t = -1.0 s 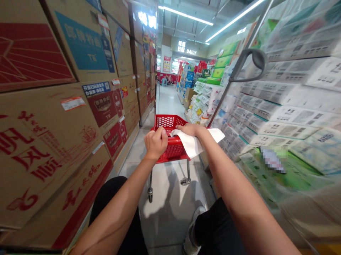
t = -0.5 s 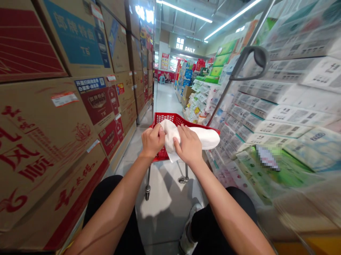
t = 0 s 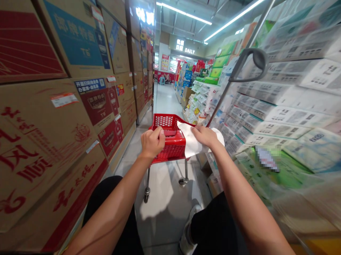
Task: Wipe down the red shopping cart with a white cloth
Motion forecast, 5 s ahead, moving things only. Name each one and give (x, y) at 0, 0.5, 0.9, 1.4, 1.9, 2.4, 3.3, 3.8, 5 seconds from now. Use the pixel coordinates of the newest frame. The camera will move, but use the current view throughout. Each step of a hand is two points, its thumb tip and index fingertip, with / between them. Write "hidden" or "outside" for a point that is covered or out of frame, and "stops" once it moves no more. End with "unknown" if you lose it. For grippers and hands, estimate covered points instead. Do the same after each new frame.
white cloth: (196, 140) (191, 140) (188, 140) (190, 141) (185, 140) (189, 146) (185, 142) (203, 142) (198, 153)
left hand: (162, 132)/(162, 138) (161, 132)/(160, 137) (165, 135)/(164, 134) (149, 133)/(159, 133) unknown
right hand: (192, 128)/(194, 131) (164, 130)/(167, 136) (170, 149)/(173, 135) (179, 136)/(180, 131) (159, 142)/(165, 142) (165, 136)/(170, 141) (166, 146)/(168, 142) (206, 140)/(207, 131) (194, 138)/(197, 144)

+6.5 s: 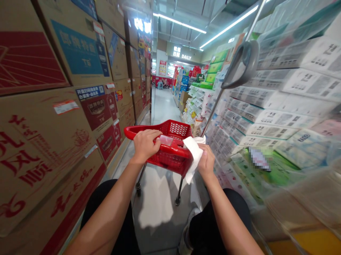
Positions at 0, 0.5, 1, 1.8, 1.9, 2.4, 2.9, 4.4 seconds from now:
red shopping cart: (167, 147) (169, 149) (171, 150) (177, 154) (178, 153) (174, 153) (179, 151) (179, 150)
white cloth: (194, 155) hidden hidden (185, 166) (178, 164) (212, 162) (177, 163) (176, 159)
left hand: (158, 139)/(162, 134) (138, 134)/(148, 131) (180, 157)/(169, 154) (167, 147)/(157, 150) (166, 148)/(156, 153) (158, 143)/(152, 147) (167, 144)/(161, 147) (161, 143)/(152, 144)

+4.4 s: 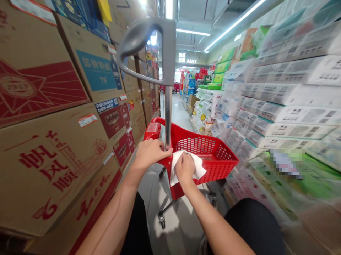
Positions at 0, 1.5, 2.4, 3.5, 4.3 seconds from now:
red shopping cart: (191, 157) (189, 160) (188, 164) (178, 167) (184, 162)
white cloth: (188, 166) (222, 169) (203, 173) (210, 173) (185, 169)
left hand: (172, 150)/(163, 151) (170, 147)/(161, 149) (163, 149)/(153, 151) (148, 149)/(138, 151) (157, 148)/(147, 150)
right hand: (184, 157)/(180, 161) (214, 158)/(215, 163) (195, 162)/(195, 164) (201, 161)/(206, 168) (176, 158)/(180, 160)

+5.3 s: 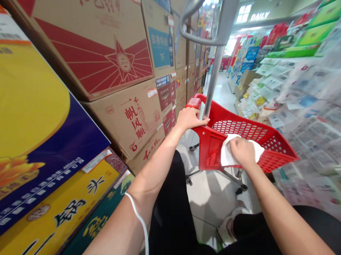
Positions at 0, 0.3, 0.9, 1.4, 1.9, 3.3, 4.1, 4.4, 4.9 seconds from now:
red shopping cart: (234, 140) (229, 139) (238, 140) (233, 141) (241, 141) (235, 139) (245, 138) (230, 138) (241, 135)
white cloth: (239, 150) (275, 163) (224, 146) (270, 160) (231, 147) (248, 154) (226, 144) (271, 162) (223, 139)
right hand: (234, 140)/(233, 144) (264, 150)/(266, 157) (216, 136)/(219, 137) (254, 152)/(260, 153) (219, 138)/(229, 144) (239, 142)/(242, 147) (222, 131)/(223, 136) (264, 150)/(267, 156) (219, 128)/(217, 132)

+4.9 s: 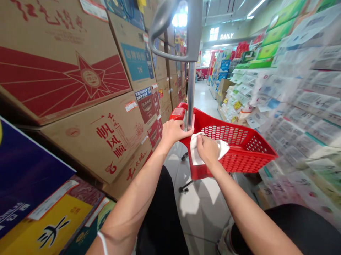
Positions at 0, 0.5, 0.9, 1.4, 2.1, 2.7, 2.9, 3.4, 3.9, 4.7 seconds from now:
red shopping cart: (222, 144) (213, 146) (222, 146) (211, 147) (212, 145) (201, 138) (200, 139) (198, 143) (203, 145) (201, 150)
white cloth: (207, 149) (256, 166) (210, 150) (256, 169) (233, 158) (225, 171) (210, 173) (218, 170) (209, 172) (190, 179)
left hand: (191, 130)/(181, 132) (181, 128)/(172, 130) (191, 129)/(181, 131) (179, 128)/(171, 129) (180, 127)/(172, 128) (190, 135)/(174, 129) (196, 143)/(182, 135) (186, 140)/(182, 128) (188, 141)/(187, 129) (183, 143)/(185, 132)
right hand: (201, 138)/(201, 141) (253, 154)/(254, 160) (206, 139)/(206, 144) (251, 158)/(252, 163) (228, 151)/(229, 155) (223, 164)/(225, 165) (204, 173)/(206, 171) (206, 175)/(208, 174) (204, 175)/(208, 174) (169, 187)/(174, 174)

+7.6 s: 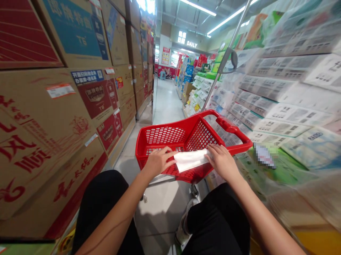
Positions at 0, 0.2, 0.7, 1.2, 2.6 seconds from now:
red shopping cart: (188, 147) (187, 147) (187, 146) (184, 146) (178, 134)
white cloth: (192, 159) (194, 159) (199, 160) (218, 152) (189, 161)
left hand: (175, 160)/(176, 151) (173, 157)/(174, 153) (172, 156)/(169, 152) (164, 148)/(162, 152) (165, 133)/(166, 129)
right hand: (208, 155)/(207, 146) (217, 160)/(210, 152) (184, 157)/(184, 152) (200, 149)/(204, 150) (188, 153)/(184, 147)

